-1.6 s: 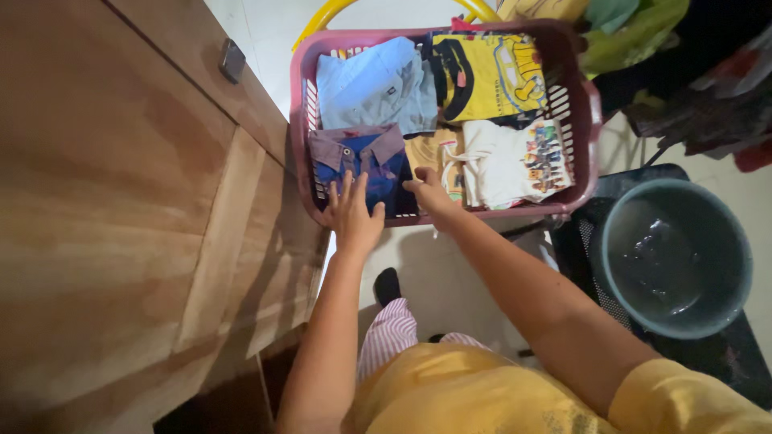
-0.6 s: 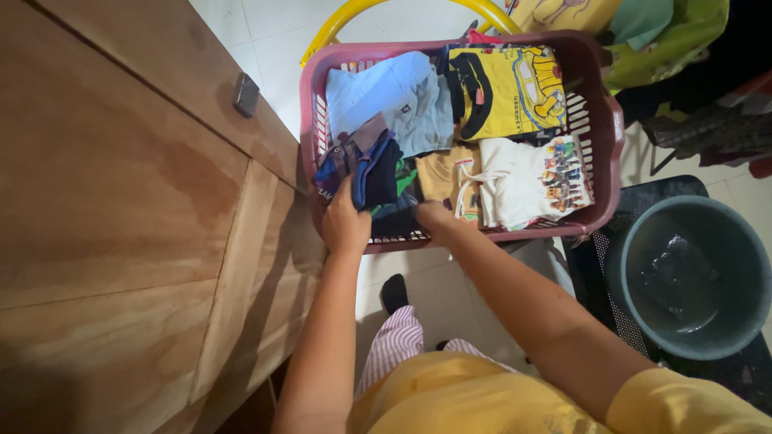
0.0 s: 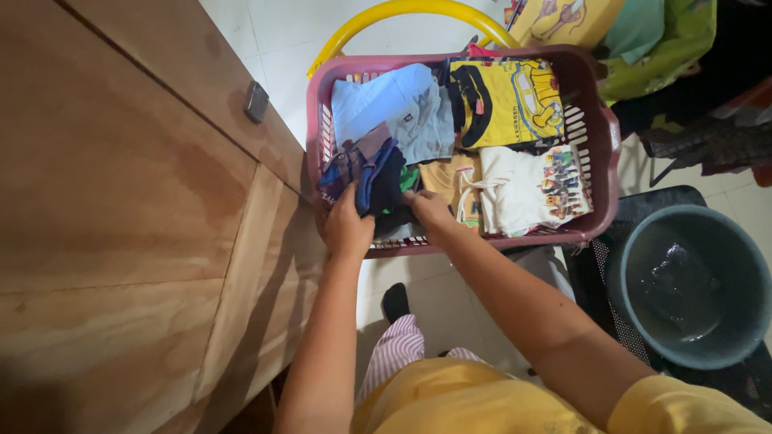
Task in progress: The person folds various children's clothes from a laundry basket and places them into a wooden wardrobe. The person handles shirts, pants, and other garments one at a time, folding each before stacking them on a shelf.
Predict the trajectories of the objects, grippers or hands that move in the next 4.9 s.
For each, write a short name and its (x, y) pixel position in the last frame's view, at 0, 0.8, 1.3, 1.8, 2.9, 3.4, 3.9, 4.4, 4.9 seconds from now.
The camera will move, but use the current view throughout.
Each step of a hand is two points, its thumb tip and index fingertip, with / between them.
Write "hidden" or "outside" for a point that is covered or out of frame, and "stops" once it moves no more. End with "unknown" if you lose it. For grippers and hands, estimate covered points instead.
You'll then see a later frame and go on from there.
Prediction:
folded stack with blue and purple collared shirt: (365, 172) (352, 172) (369, 169) (398, 264) outside outside outside outside outside
left hand: (370, 216)/(354, 182) (372, 222)/(351, 188) (326, 249)/(369, 244) (277, 280)/(304, 225) outside outside outside outside outside
right hand: (407, 195)/(405, 201) (352, 200)/(370, 192) (393, 174)/(389, 175) (454, 250)/(426, 230) outside outside outside outside outside

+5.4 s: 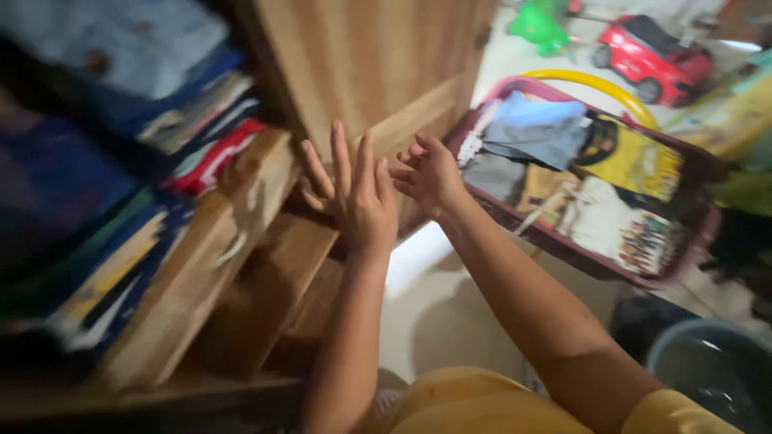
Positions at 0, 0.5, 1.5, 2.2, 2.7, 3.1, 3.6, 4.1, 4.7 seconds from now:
folded stack with light blue garment: (537, 129) (537, 129) (534, 151) (528, 156) (534, 161) (539, 152) (537, 152) (553, 190) (465, 257)
left hand: (383, 160)/(371, 133) (549, 149)/(549, 124) (499, 164)/(494, 155) (470, 162)/(475, 166) (497, 164)/(481, 177) (512, 163)/(500, 172) (466, 162)/(484, 163) (491, 173)/(503, 185) (420, 282)/(426, 272)
right hand: (421, 137)/(418, 155) (580, 148)/(572, 158) (539, 164)/(529, 168) (544, 157)/(538, 161) (536, 163)/(525, 170) (532, 155)/(521, 158) (539, 168)/(530, 177) (572, 221)/(561, 218) (492, 286)/(481, 278)

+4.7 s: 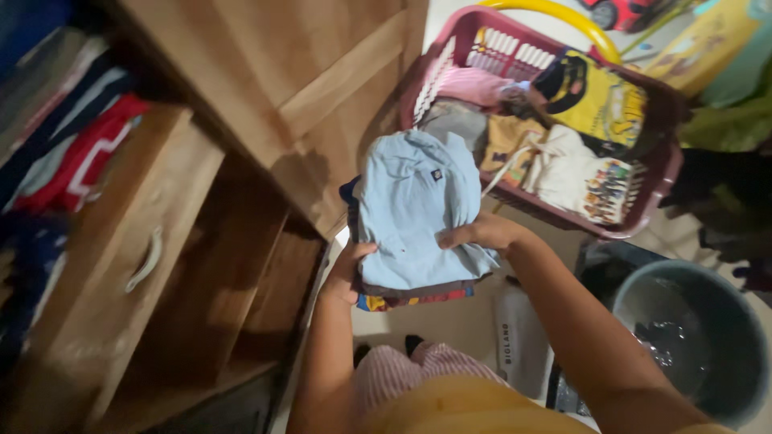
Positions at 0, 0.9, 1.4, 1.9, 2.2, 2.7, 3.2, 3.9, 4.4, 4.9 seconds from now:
folded stack with light blue garment: (419, 215) (260, 259) (211, 229) (225, 208) (229, 205) stops
left hand: (371, 247)/(380, 233) (243, 302)/(255, 287) (203, 263)/(214, 253) (211, 239)/(214, 233) (197, 241)/(206, 232) (275, 256)/(274, 250) (433, 208)/(431, 202) (596, 165)/(593, 161) (617, 133)/(613, 132) (600, 136)/(607, 121)
right hand: (447, 245)/(437, 236) (274, 266)/(278, 258) (252, 204)/(247, 209) (235, 219)/(252, 208) (251, 224)/(254, 224) (315, 223)/(306, 216) (491, 191)/(477, 177) (655, 181)/(645, 166) (662, 151)/(653, 147) (633, 147)/(638, 150)

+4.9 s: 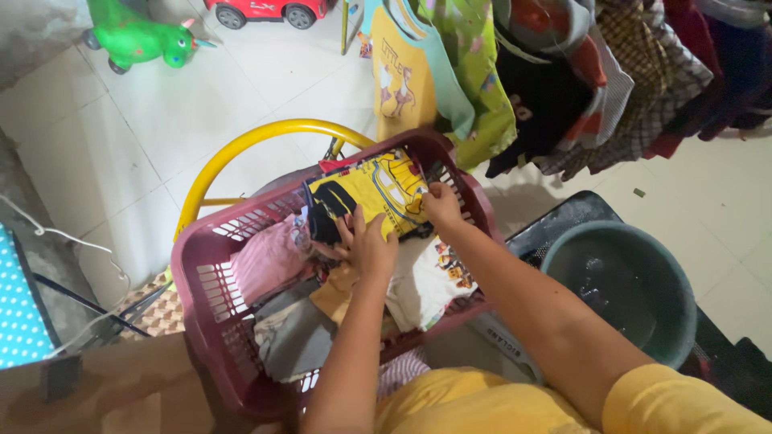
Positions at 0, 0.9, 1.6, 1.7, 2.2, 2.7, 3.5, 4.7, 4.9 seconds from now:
folded stack with yellow cartoon shirt: (369, 197) (373, 204) (358, 207) (358, 206) (355, 206) (343, 203) (419, 362) outside outside
left hand: (391, 237)/(383, 220) (363, 235)/(372, 218) (349, 239)/(349, 228) (349, 239)/(349, 228) (348, 239)/(348, 227) (305, 255)/(293, 253) (327, 428)/(337, 365) outside outside
right hand: (423, 195)/(429, 188) (407, 186)/(401, 195) (381, 215)/(401, 181) (378, 216)/(396, 181) (376, 216)/(400, 176) (360, 193)/(381, 176) (466, 330)/(449, 311) outside outside

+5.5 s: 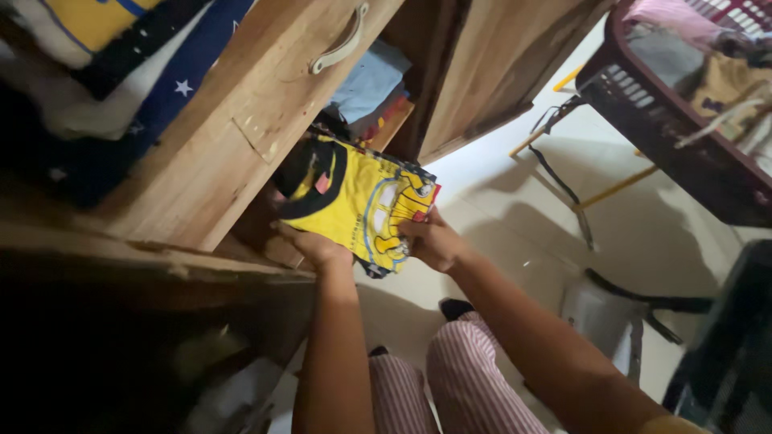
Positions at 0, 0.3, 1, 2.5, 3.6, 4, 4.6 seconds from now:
folded stack with yellow cartoon shirt: (356, 199) (297, 184) (308, 216) stops
left hand: (271, 221)/(287, 183) (240, 213)/(237, 199) (352, 205)/(356, 186) outside outside outside outside
right hand: (400, 227)/(400, 198) (312, 196)/(315, 179) (411, 205)/(417, 199) outside outside outside outside

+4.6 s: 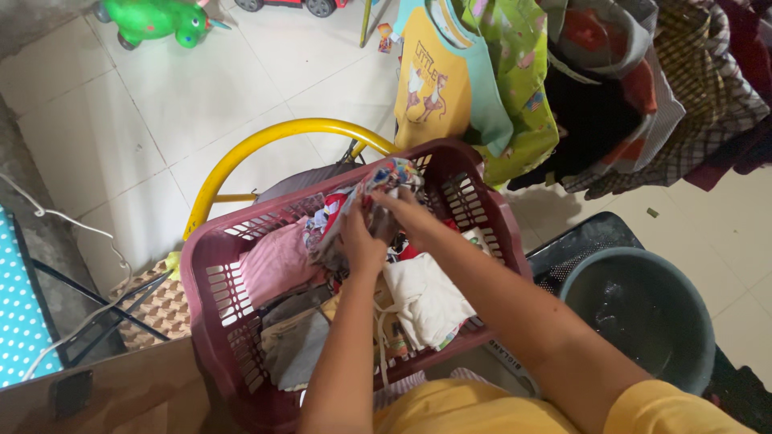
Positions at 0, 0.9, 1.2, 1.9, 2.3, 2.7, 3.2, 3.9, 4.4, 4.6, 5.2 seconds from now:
folded stack with gray Spider-Man shirt: (368, 207) (362, 200) (359, 209) (441, 296) outside outside outside outside outside outside outside
left hand: (391, 224)/(360, 197) (375, 221)/(365, 210) (333, 247)/(376, 243) (331, 329)/(343, 293) outside/(374, 425) outside outside outside outside outside outside
right hand: (378, 192)/(391, 186) (397, 158)/(386, 174) (385, 177)/(386, 179) (506, 302)/(483, 281) (552, 397)/(519, 341) outside outside outside outside outside outside

